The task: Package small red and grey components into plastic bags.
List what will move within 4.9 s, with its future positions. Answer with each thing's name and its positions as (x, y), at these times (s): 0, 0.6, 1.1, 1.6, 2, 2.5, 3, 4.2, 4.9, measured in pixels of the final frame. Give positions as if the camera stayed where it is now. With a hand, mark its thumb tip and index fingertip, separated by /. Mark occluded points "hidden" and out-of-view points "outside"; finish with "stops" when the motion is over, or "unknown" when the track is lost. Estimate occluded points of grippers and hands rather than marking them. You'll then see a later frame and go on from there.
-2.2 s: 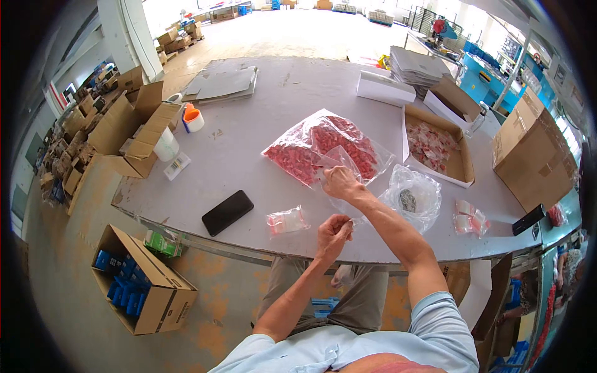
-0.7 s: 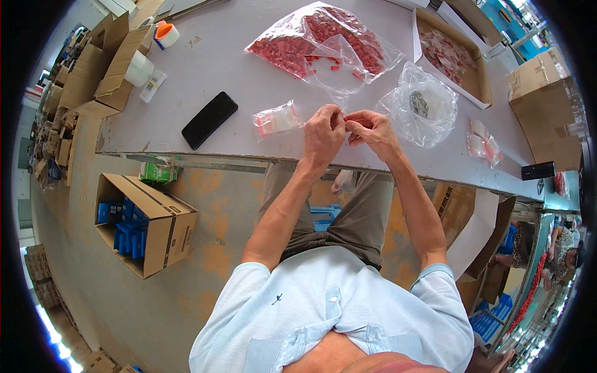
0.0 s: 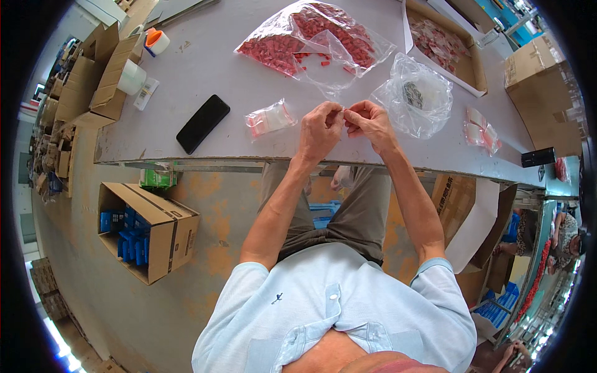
small clear zip bag: (343, 119) (338, 112) (336, 109) (336, 116) (331, 115) (326, 117) (327, 121) (334, 125) (342, 151)
left hand: (341, 113)/(340, 109) (333, 109)/(332, 107) (329, 106)/(329, 105) (333, 110)/(335, 107) (328, 110)/(330, 103) (320, 106)/(321, 103) (322, 108)/(322, 107) (321, 124)/(326, 120) (342, 147)/(341, 142)
right hand: (345, 111)/(346, 114) (342, 101)/(344, 105) (349, 101)/(349, 101) (340, 108)/(339, 106) (335, 106)/(335, 109) (331, 104)/(332, 102) (333, 112)/(337, 114) (341, 138)/(346, 140) (353, 146)/(349, 141)

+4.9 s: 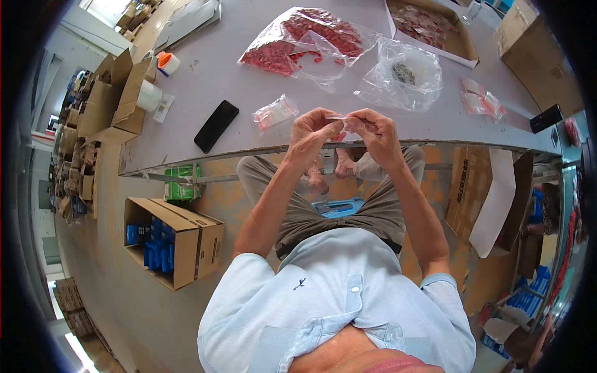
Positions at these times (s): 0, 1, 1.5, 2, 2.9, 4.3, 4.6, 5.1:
small clear zip bag: (342, 129) (331, 138) (307, 146) (301, 149) (306, 155) (420, 39) hidden hidden
left hand: (341, 124)/(340, 120) (323, 133)/(323, 130) (298, 145)/(298, 143) (293, 151)/(291, 148) (297, 158)/(296, 157) (317, 162)/(316, 159) (275, 128)/(272, 124) (280, 125)/(279, 118)
right hand: (351, 122)/(348, 118) (335, 124)/(337, 125) (310, 133)/(313, 136) (306, 136)/(308, 136) (310, 150)/(311, 148) (422, 31)/(421, 28) (359, 91)/(352, 90) (292, 107)/(296, 104)

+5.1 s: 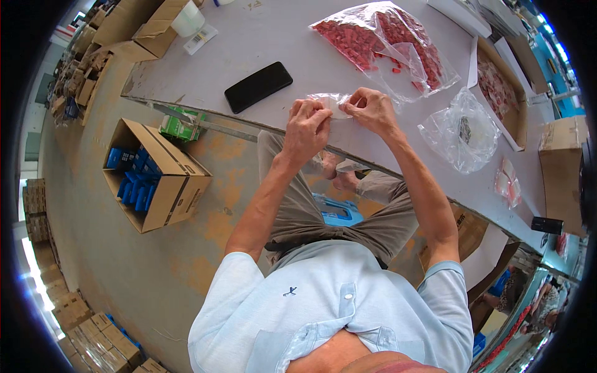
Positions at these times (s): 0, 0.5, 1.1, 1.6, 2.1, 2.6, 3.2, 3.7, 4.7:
small clear zip bag: hidden (358, 104) (389, 125) (394, 141) (394, 147) (392, 127) (397, 135) (397, 133) (400, 140)
left hand: (328, 119)/(330, 111) (327, 119)/(329, 112) (380, 125)/(374, 111) (387, 131)/(387, 127) (387, 145)/(386, 143) (394, 141)/(388, 141) (389, 146)/(390, 144) (390, 136)/(388, 135) (394, 136)/(393, 135)
right hand: (346, 105)/(350, 103) (358, 104)/(361, 105) (385, 126)/(391, 109) (401, 135)/(400, 134) (401, 141)/(402, 139) (396, 138)/(395, 137) (398, 148)/(397, 145) (400, 146)/(401, 147) (456, 134)/(456, 131)

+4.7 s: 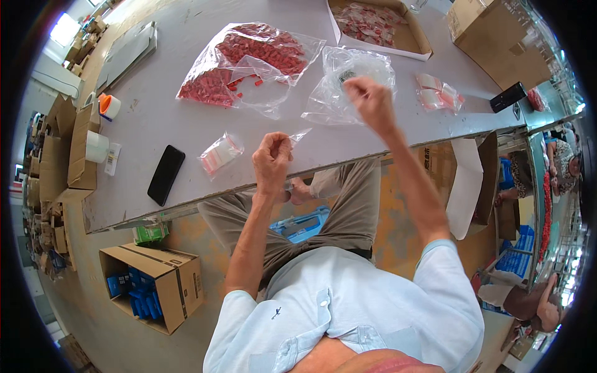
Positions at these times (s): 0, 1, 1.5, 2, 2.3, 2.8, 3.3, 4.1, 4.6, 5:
small clear zip bag: (297, 139) (300, 137) (299, 136) (299, 131) (300, 131) (299, 134) (300, 134) (297, 133) (297, 132) (283, 134)
left hand: (288, 140)/(288, 139) (291, 136)/(290, 134) (290, 137)/(289, 135) (290, 133)/(288, 132) (293, 134)/(292, 133) (290, 135)/(290, 135) (291, 135)/(291, 134) (290, 136)/(288, 134) (295, 136)/(293, 134) (276, 136)/(276, 135)
right hand: (344, 96)/(343, 93) (363, 77)/(359, 76) (362, 78)/(361, 75) (307, 134)/(305, 129) (301, 132)/(300, 128) (354, 82)/(353, 80) (356, 84)/(357, 83) (353, 88)/(354, 80) (302, 132)/(296, 122) (292, 113)/(287, 109)

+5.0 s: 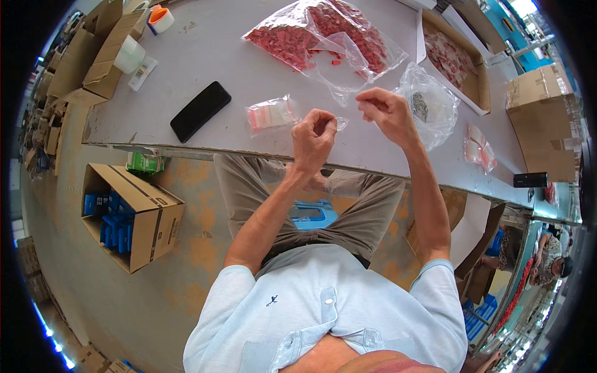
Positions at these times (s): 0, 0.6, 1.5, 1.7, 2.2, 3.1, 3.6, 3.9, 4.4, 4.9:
small clear zip bag: (340, 123) (335, 121) (336, 122) (338, 122) (335, 120) (338, 123) (344, 129) (347, 130) (344, 135) (341, 139)
left hand: (332, 122)/(333, 120) (329, 120)/(328, 119) (331, 119)/(330, 117) (334, 121)/(333, 120) (331, 119)/(330, 118) (332, 119)/(332, 117) (334, 121)/(331, 122) (346, 128)/(341, 116) (343, 129)/(341, 126) (341, 131)/(341, 127)
right hand: (360, 107)/(355, 101) (341, 85)/(341, 84) (342, 94)/(340, 89) (321, 68)/(320, 59) (337, 75)/(338, 77) (351, 124)/(351, 119) (351, 126)/(351, 123) (352, 130)/(352, 126) (350, 128)/(349, 125) (348, 131)/(347, 129)

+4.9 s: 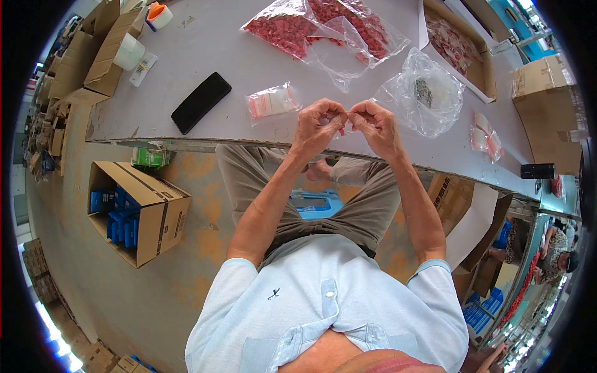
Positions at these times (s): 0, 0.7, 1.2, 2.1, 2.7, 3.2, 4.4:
small clear zip bag: (344, 125) (359, 122) hidden hidden hidden hidden hidden
small clear zip bag: hidden hidden hidden hidden (291, 94) (312, 89) (347, 110)
left hand: (344, 117)/(344, 113) (340, 114)/(343, 109) (346, 129)/(346, 122) (274, 119)/(272, 113) (274, 119)/(271, 109) (273, 112)/(268, 100) (344, 120)/(340, 120)
right hand: (350, 116)/(349, 115) (373, 113)/(371, 113) (388, 90)/(382, 88) (293, 97)/(298, 95) (295, 93)/(299, 93) (321, 89)/(318, 85) (356, 123)/(360, 118)

